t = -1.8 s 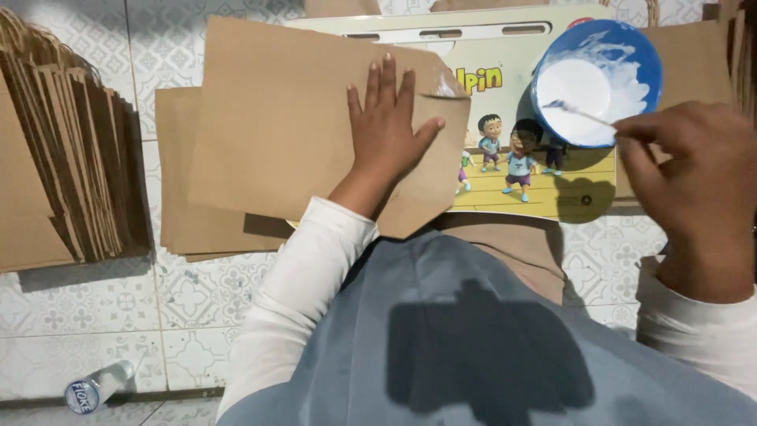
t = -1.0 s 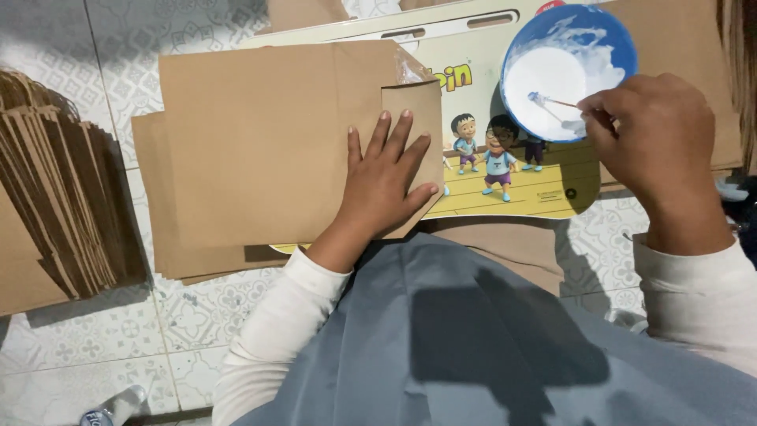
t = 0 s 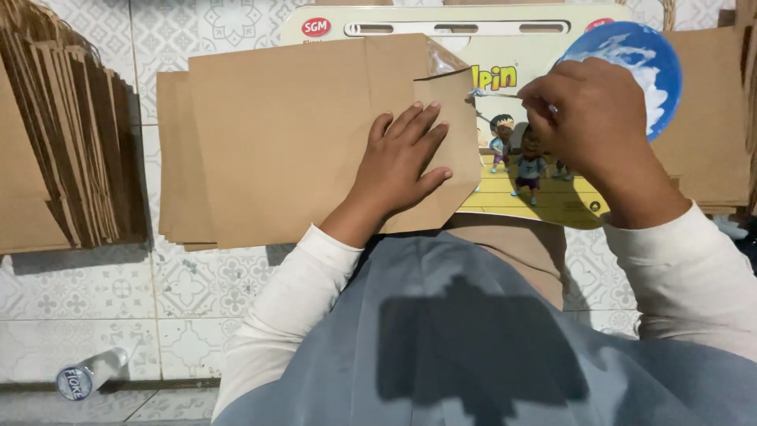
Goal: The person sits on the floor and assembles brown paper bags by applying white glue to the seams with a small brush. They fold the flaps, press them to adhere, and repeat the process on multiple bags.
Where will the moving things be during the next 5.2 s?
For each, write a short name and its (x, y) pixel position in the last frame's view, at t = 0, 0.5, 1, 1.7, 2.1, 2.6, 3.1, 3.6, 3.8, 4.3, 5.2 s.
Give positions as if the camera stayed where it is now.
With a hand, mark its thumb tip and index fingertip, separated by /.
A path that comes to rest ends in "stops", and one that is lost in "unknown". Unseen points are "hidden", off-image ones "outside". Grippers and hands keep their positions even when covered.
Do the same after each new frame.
small glue brush: (506, 96) (491, 74) (496, 122) (489, 102) (555, 133) (620, 107) (612, 114) (501, 154) (498, 151) (493, 140) (496, 174)
right hand: (539, 103)/(535, 100) (512, 78)/(507, 73) (522, 121)/(522, 124) (514, 104)/(512, 107) (576, 142)/(573, 138) (648, 117)/(645, 109) (646, 132)/(644, 121) (525, 163)/(523, 156) (522, 157)/(521, 152) (514, 149)/(515, 144) (512, 181)/(510, 173)

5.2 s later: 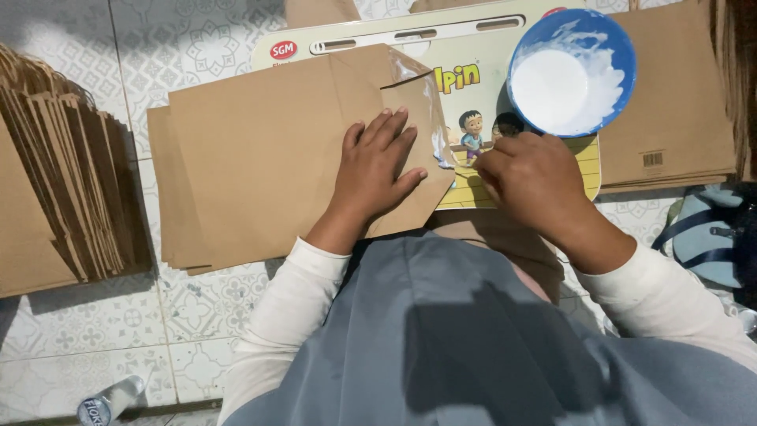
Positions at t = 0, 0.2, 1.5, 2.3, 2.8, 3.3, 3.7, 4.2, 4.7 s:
small glue brush: (471, 167) (471, 163) (468, 165) (468, 155) (460, 144) (458, 130) (459, 163) (452, 158) (458, 198)
left hand: (427, 174)/(414, 131) (428, 173)/(414, 131) (429, 175)/(415, 132) (427, 174)/(413, 131) (426, 185)/(414, 137) (412, 220)/(410, 167) stops
right hand: (487, 172)/(485, 164) (491, 163)/(491, 157) (489, 170)/(485, 162) (489, 168)/(487, 161) (482, 150)/(480, 140) (478, 146)/(476, 134) (483, 171)/(478, 163) (479, 166)/(474, 159) (482, 202)/(480, 197)

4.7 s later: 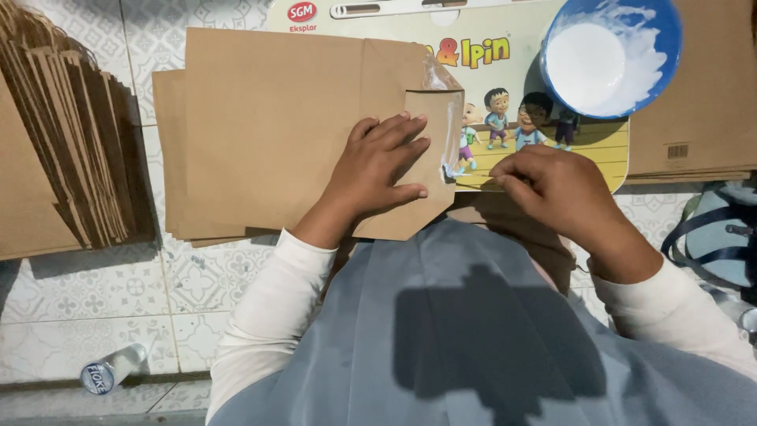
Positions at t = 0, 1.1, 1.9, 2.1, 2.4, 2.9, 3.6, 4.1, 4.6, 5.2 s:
brown paper bag with folded bottom: (321, 133) (319, 134) (321, 133) (319, 133) (313, 148) (312, 130) (326, 143) (330, 150) stops
small glue brush: (479, 176) (475, 187) (476, 166) (478, 192) (562, 120) (622, 79) (628, 59) (568, 90) (478, 103) (463, 126)
left hand: (427, 195)/(428, 144) (428, 188)/(427, 137) (429, 188)/(428, 135) (428, 186)/(427, 135) (423, 147)/(400, 103) (434, 92)/(399, 43) (435, 107)/(390, 52) (434, 122)/(389, 66) (428, 134)/(392, 79) (426, 132)/(390, 74)
right hand: (505, 182)/(502, 176) (499, 188)/(493, 181) (502, 171)/(502, 165) (502, 199)/(499, 196) (604, 128)/(603, 126) (655, 85)/(652, 78) (668, 68)/(663, 59) (603, 105)/(598, 93) (497, 114)/(498, 106) (482, 130)/(485, 127)

